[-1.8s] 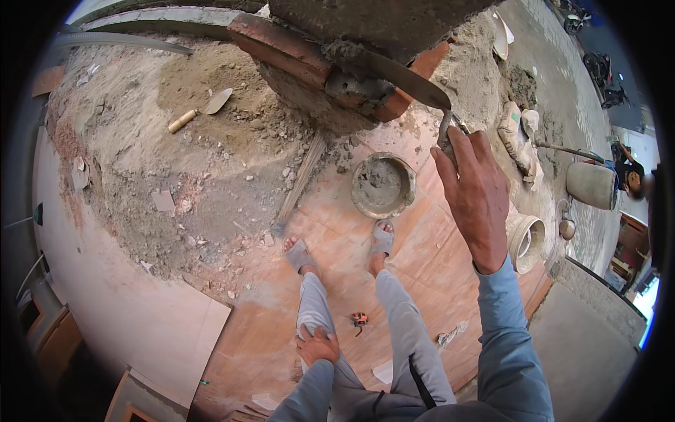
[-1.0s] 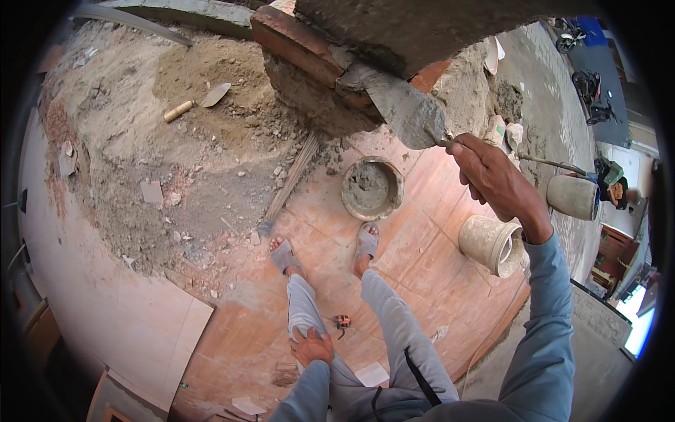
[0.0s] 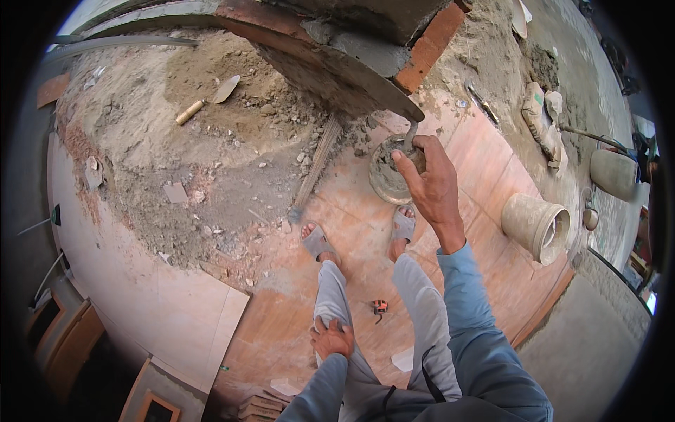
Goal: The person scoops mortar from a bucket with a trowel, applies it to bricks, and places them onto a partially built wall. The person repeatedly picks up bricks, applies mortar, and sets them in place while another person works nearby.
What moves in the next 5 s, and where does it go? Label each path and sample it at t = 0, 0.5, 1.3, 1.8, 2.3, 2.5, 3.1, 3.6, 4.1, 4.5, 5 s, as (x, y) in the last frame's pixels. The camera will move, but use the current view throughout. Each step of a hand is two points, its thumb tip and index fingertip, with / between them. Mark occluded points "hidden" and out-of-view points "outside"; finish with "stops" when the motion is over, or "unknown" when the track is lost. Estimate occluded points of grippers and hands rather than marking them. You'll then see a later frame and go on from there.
steel trowel with wooden handle: (392, 99) (444, 184) (438, 134) (443, 138) (445, 187) (482, 233) (477, 342) hidden hidden hidden (602, 47)
small bucket of mortar: (394, 171) (394, 171) (400, 169) (402, 168) (427, 208) (461, 250) (472, 334) (452, 360) (535, 269) (579, 176) (583, 43)
right hand: (397, 156)/(412, 144) (440, 216)/(449, 217) (429, 157)/(432, 161) (433, 162)/(438, 162) (440, 213)/(435, 212) (471, 251)/(465, 252) (476, 341)/(467, 339) (469, 346)/(459, 340) (542, 280)/(532, 276) (592, 190)/(583, 190) (599, 45)/(598, 50)

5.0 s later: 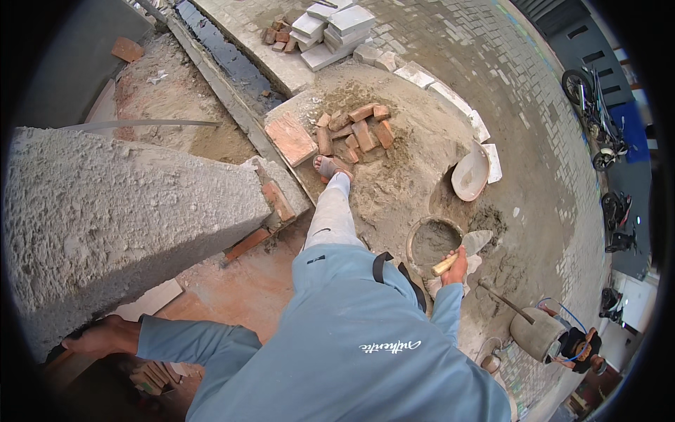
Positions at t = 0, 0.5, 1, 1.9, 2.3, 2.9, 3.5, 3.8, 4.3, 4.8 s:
steel trowel with wooden handle: (467, 248) (415, 116) (337, 20) (223, 82) (241, 119) (251, 132) (265, 129) (279, 127) (281, 117) (239, 170)
small bucket of mortar: (435, 244) (392, 111) (317, 32) (229, 88) (246, 115) (276, 130) stops
left hand: (66, 341)/(66, 324) (75, 326)/(77, 335) (118, 355)/(126, 373) (122, 151)/(85, 181) (129, 191)/(105, 207) (244, 160)/(244, 183) (317, 43)/(336, 58) (321, 45)/(338, 59) (321, 52)/(336, 62) (316, 52)/(327, 53)
right hand: (463, 246)/(458, 250) (420, 98)/(418, 105) (327, 6)/(331, 13) (230, 81)/(236, 82) (249, 117)/(254, 116) (259, 126)/(258, 123) (273, 118)/(266, 118) (288, 117)/(285, 118) (270, 105)/(268, 111) (214, 164)/(215, 172)

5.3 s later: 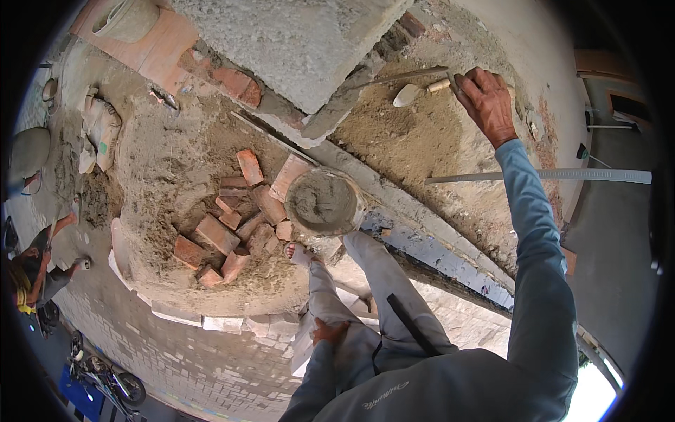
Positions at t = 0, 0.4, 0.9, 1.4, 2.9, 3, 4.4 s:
steel trowel with wooden handle: (420, 74) (347, 201) (326, 215) (360, 172) (384, 127) (378, 131) (357, 201)
left hand: (344, 322)/(315, 320) (336, 324)/(301, 317) (330, 322)/(295, 315) (334, 321)/(300, 315) (334, 324)/(301, 322) (334, 324)/(301, 322) (289, 297)/(285, 298)
right hand: (458, 93)/(457, 83) (359, 222)/(363, 216) (337, 235)/(345, 231) (362, 207)/(367, 206) (409, 150)/(411, 165) (405, 154)/(410, 170) (358, 234)/(364, 223)

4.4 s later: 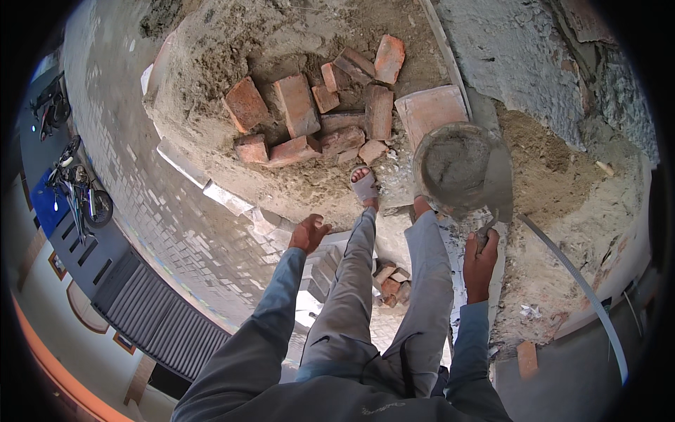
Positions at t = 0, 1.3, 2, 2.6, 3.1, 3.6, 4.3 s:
steel trowel with wooden handle: (496, 200) (458, 200) (495, 239) (491, 311) (551, 290) (603, 240) (653, 214)
full red brick: (296, 105) (348, 124) (451, 148) (475, 170) (505, 180) (574, 228) (629, 175)
left hand: (329, 230)/(321, 226) (318, 136)/(342, 122) (411, 156)/(433, 143) (439, 150)/(453, 139) (491, 167)/(489, 155) (592, 212)/(565, 200) (600, 164)/(587, 163)
right hand: (473, 234)/(482, 226) (456, 238)/(454, 233) (446, 326)/(476, 298) (500, 368)/(483, 341) (509, 334)/(514, 313) (574, 257)/(580, 233) (636, 181)/(638, 184)

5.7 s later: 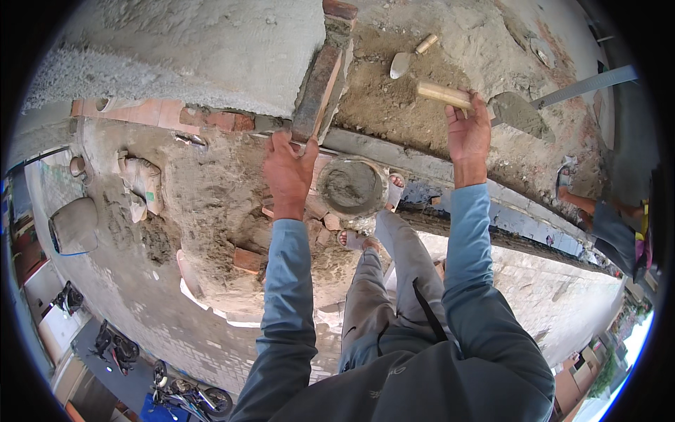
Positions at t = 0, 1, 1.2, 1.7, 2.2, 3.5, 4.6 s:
steel trowel with wooden handle: (504, 109) (433, 103) (434, 104) (429, 106) (431, 96) (440, 88) (362, 73)
left hand: (313, 141)/(291, 141) (323, 136)/(302, 134) (326, 132)/(303, 128) (318, 138)/(293, 131) (316, 136)/(292, 132) (306, 130)/(288, 123) (305, 130)/(284, 124)
right hand: (471, 94)/(466, 92) (393, 89)/(395, 88) (399, 97)/(399, 95) (397, 92)/(393, 90) (391, 87)/(389, 85) (398, 84)/(397, 82) (343, 111)/(351, 111)

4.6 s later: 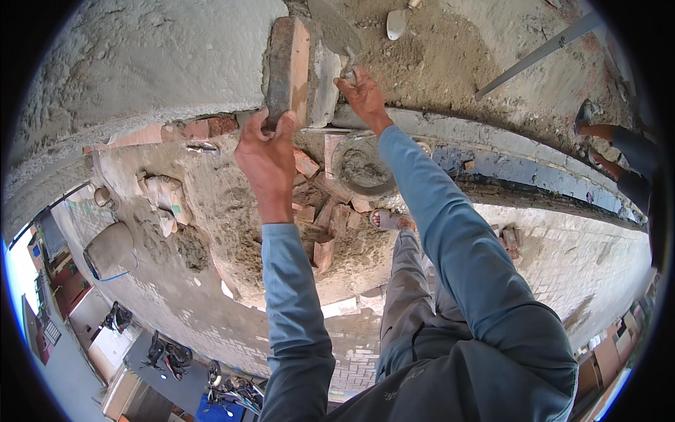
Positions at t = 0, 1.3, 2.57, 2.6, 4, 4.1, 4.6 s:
steel trowel with wooden handle: (342, 42) (326, 100) (412, 198) (411, 199) (381, 169) (386, 173) (353, 198)
full red brick: (288, 72) (294, 102) stops
half red brick: hidden (265, 249) (274, 222) (273, 220) (247, 240) (247, 247) (155, 327)
left hand: (283, 120)/(261, 119) (385, 306)/(386, 306) (307, 215)/(313, 218) (308, 216)/(313, 220) (328, 252)/(322, 249) (330, 258)/(327, 252) (305, 272)/(302, 259)
right hand: (332, 87)/(342, 85) (343, 161)/(353, 151) (425, 227)/(425, 228) (424, 227)/(425, 228) (394, 181)/(402, 175) (398, 187)/(406, 182) (375, 217)/(384, 209)

